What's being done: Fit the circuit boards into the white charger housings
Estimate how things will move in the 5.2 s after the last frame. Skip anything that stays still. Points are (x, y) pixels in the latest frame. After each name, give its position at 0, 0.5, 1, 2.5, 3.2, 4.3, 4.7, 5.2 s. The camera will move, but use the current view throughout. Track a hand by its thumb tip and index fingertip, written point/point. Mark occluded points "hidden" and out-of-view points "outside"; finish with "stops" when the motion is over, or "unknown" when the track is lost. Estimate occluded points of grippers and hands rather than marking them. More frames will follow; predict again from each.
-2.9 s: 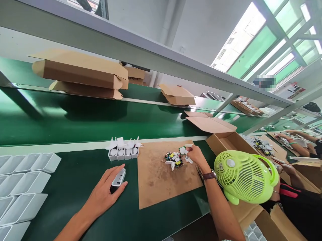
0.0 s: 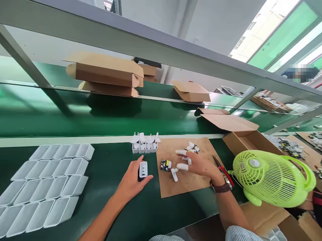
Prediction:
circuit board with white plug: (166, 165) (162, 163) (154, 167) (150, 168) (145, 167) (146, 168) (148, 168) hidden
left hand: (149, 173)/(143, 156) (150, 177)/(144, 156) (146, 176)/(144, 156) (146, 176)/(146, 157) (144, 171)/(139, 153) (145, 171)/(143, 162) (143, 171)/(142, 166) (153, 180)/(142, 161)
right hand: (178, 163)/(176, 151) (169, 166)/(164, 157) (159, 173)/(157, 162) (155, 175)/(152, 161) (151, 172)/(144, 164) (151, 172)/(145, 166) (151, 172)/(146, 164) (152, 165)/(144, 167)

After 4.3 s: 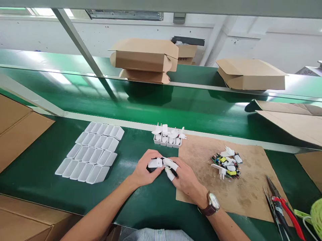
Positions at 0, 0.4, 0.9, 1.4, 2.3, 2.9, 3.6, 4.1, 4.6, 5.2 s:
white charger housing: (160, 164) (160, 164) (163, 171) (160, 171) (148, 138) (162, 111) (142, 115) stops
row of assembled white chargers: (168, 138) (168, 138) (168, 138) (168, 138) (167, 139) (177, 111) (156, 115) stops
white charger housing: (98, 174) (98, 174) (98, 174) (98, 174) (98, 174) (98, 174) (120, 174) (136, 174) (160, 150) (156, 151)
circuit board with white plug: hidden hidden hidden hidden hidden hidden hidden hidden (220, 161) (195, 155)
left hand: (162, 165)/(161, 156) (160, 165)/(160, 159) (169, 178)/(159, 156) (166, 173)/(158, 157) (152, 141)/(148, 130) (166, 113)/(159, 104) (100, 152)/(97, 145) (133, 178)/(131, 183) (162, 159)/(161, 152) (158, 156)/(158, 147)
right hand: (169, 168)/(163, 160) (169, 167)/(164, 158) (170, 162)/(162, 160) (169, 165)/(163, 159) (178, 147)/(176, 138) (186, 116)/(184, 112) (196, 128)/(194, 122) (238, 143)/(234, 132) (225, 172)/(217, 169) (194, 157)/(192, 154)

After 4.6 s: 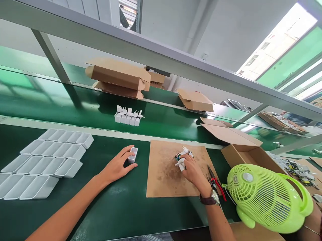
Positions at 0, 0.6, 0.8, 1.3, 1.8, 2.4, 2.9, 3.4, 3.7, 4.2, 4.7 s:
white charger housing: (133, 155) (129, 156) (126, 154) (125, 155) (124, 155) (131, 159) stops
circuit board with white plug: (180, 158) (162, 152) (136, 152) (135, 152) (140, 149) (136, 155) (136, 153) (136, 154) (136, 154) (136, 157) (135, 158)
left hand: (135, 161)/(134, 156) (131, 159)/(132, 150) (127, 157)/(127, 145) (128, 161)/(126, 142) (127, 158)/(122, 140) (131, 161)/(133, 148) (131, 160)/(133, 147) (131, 161)/(134, 148) (132, 160)/(134, 148) (134, 164)/(136, 150) (131, 162)/(132, 145)
right hand: (183, 165)/(179, 164) (160, 153)/(160, 151) (156, 155)/(149, 153) (140, 157)/(136, 146) (146, 154)/(144, 143) (144, 164)/(139, 150) (145, 163)/(140, 149) (144, 163)/(139, 150) (144, 163)/(139, 149) (142, 164)/(137, 151) (140, 164)/(133, 156)

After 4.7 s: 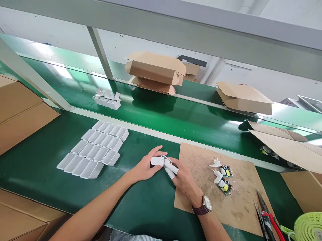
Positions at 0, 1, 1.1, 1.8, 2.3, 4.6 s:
white charger housing: (161, 162) (163, 163) (164, 162) (165, 161) (168, 160) (176, 146)
circuit board with white plug: hidden (250, 145) (250, 145) (250, 145) (250, 145) (216, 142)
left hand: (161, 164)/(163, 146) (164, 164)/(164, 160) (164, 164)/(164, 161) (167, 168)/(163, 151) (169, 168)/(165, 150) (167, 153)/(168, 143)
right hand: (170, 168)/(164, 159) (170, 166)/(164, 158) (171, 166)/(167, 156) (170, 162)/(168, 155) (174, 161)/(168, 155) (218, 149)/(211, 142)

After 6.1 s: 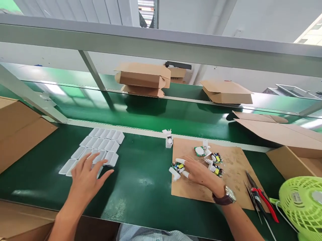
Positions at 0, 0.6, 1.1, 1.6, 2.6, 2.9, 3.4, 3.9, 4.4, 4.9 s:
white charger housing: (97, 171) (159, 156) (155, 153) (157, 160) (159, 157) stops
circuit board with white plug: (179, 167) (178, 166) (169, 160) (169, 160) (166, 157) stops
left hand: (109, 164)/(107, 164) (158, 162)/(160, 157) (157, 158)/(156, 143) (161, 170)/(161, 155) (159, 160)/(163, 145) stops

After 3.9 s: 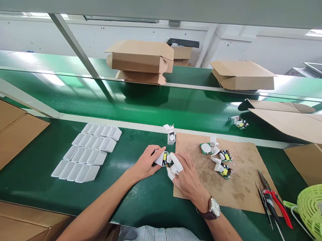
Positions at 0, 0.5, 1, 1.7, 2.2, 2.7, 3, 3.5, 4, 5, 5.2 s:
circuit board with white plug: (167, 158) (167, 159) (167, 159) (164, 157) (162, 154) (160, 154) (157, 155) (160, 157) (161, 156) hidden hidden
circuit board with white plug: (240, 123) (240, 123) (240, 123) (240, 123) (205, 120) (195, 154) stops
left hand: (160, 161)/(166, 147) (159, 159)/(166, 146) (160, 160)/(165, 147) (160, 163)/(166, 152) (160, 161)/(161, 145) (157, 154)/(159, 142) (152, 152)/(153, 137) (160, 164)/(151, 137) (157, 158)/(157, 152) (165, 167)/(157, 147) (166, 167)/(157, 147)
right hand: (174, 166)/(169, 152) (176, 167)/(170, 153) (175, 166)/(172, 151) (186, 154)/(187, 140) (207, 123)/(204, 117) (180, 163)/(172, 152) (162, 159)/(154, 152) (167, 161)/(159, 155) (164, 161)/(159, 154) (164, 157)/(157, 156) (164, 156)/(157, 156)

